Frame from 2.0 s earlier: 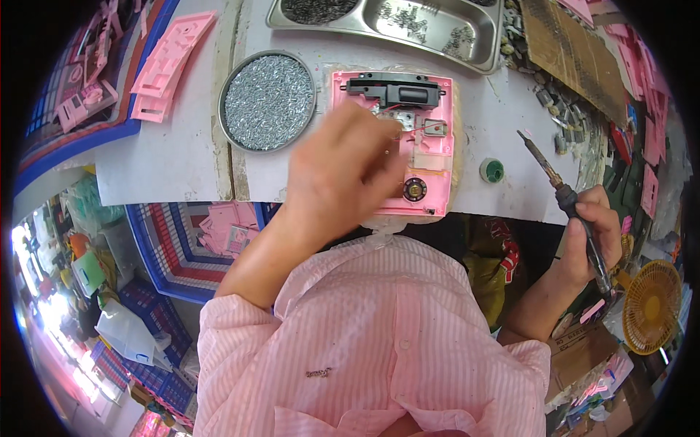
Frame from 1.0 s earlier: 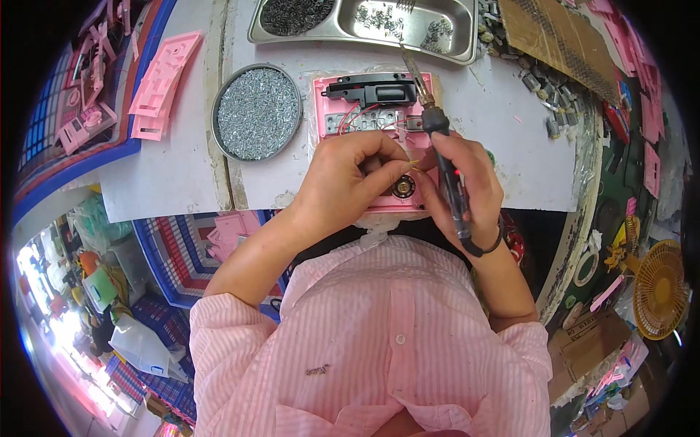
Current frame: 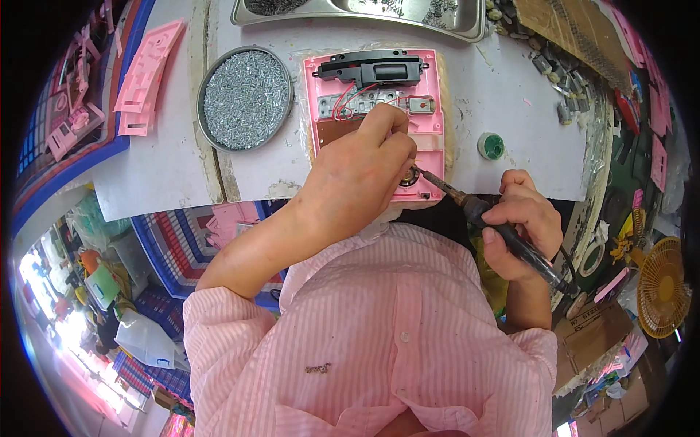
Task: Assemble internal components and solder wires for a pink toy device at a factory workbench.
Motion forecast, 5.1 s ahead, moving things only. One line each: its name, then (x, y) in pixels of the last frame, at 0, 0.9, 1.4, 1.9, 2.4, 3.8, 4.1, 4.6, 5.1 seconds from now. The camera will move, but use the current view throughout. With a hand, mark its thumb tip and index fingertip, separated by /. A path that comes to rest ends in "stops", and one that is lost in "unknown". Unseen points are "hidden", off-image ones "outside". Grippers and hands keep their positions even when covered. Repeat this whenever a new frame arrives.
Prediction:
soldering iron: (489, 216) (496, 221) (500, 221) (625, 313) hidden hidden hidden hidden hidden
left hand: (407, 163)/(405, 153) (402, 185)/(406, 167) (396, 184)/(407, 166) (383, 169)/(404, 157) (360, 149)/(365, 121) (381, 130)/(397, 104) (359, 130)/(379, 116) (366, 152)/(386, 127) (363, 175)/(403, 113)
right hand: (488, 227)/(491, 216) (496, 232)/(501, 217) (508, 236)/(516, 218) (631, 313)/(632, 310) (583, 246)/(577, 226) (415, 119)/(422, 122) (648, 95)/(652, 95) (670, 147)/(673, 148) unknown

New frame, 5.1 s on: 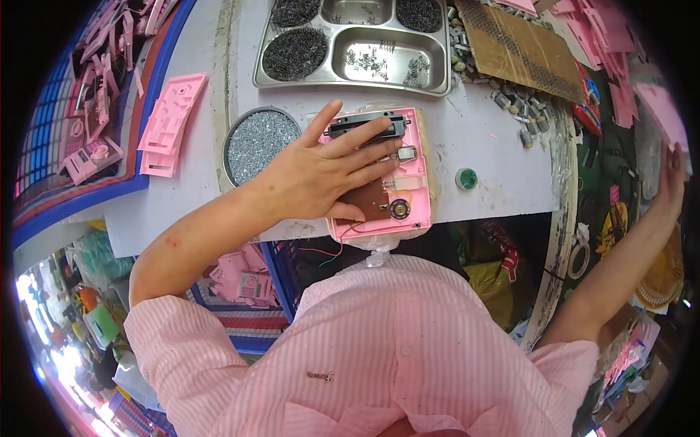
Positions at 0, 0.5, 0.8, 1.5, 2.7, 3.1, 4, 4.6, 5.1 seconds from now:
pink plastic back cover: (662, 116) (405, 108) (388, 168) (371, 172) stops
gray electric screwdriver: hidden hidden hidden hidden (524, 193) (551, 205) (563, 286) (553, 223) (554, 167)
left hand: (363, 216)/(392, 162) (377, 175)/(363, 120) (345, 201)/(314, 138) (338, 218)/(322, 182) (373, 212)/(369, 206) (281, 156)/(273, 152) (412, 245)/(414, 235) (291, 168)/(281, 155) (271, 149)/(267, 152)

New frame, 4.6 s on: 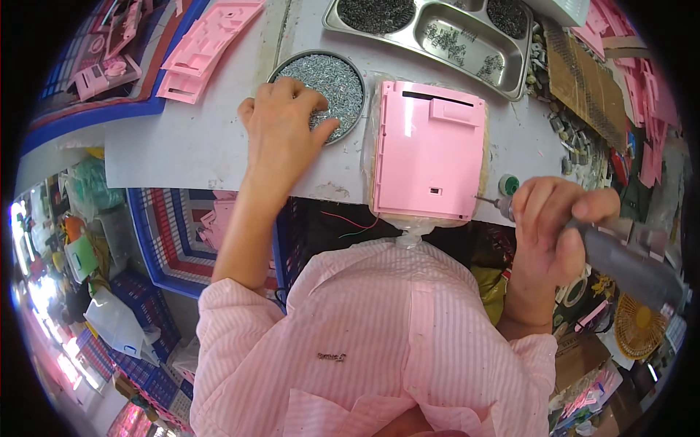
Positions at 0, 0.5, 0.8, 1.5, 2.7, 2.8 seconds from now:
gray electric screwdriver: (604, 251) (606, 201) (589, 202) (620, 137) (499, 35) (497, 36)
left hand: (340, 122)/(334, 105) (325, 97)/(319, 98) (400, 149)/(399, 141) (443, 129)/(432, 125) (333, 114)/(328, 107) (334, 115)/(330, 108)
right hand: (571, 256)/(586, 212) (538, 165)/(557, 148) (523, 163)/(539, 145) (557, 97)/(573, 85) (394, 42)/(412, 25) (392, 43)/(409, 27)

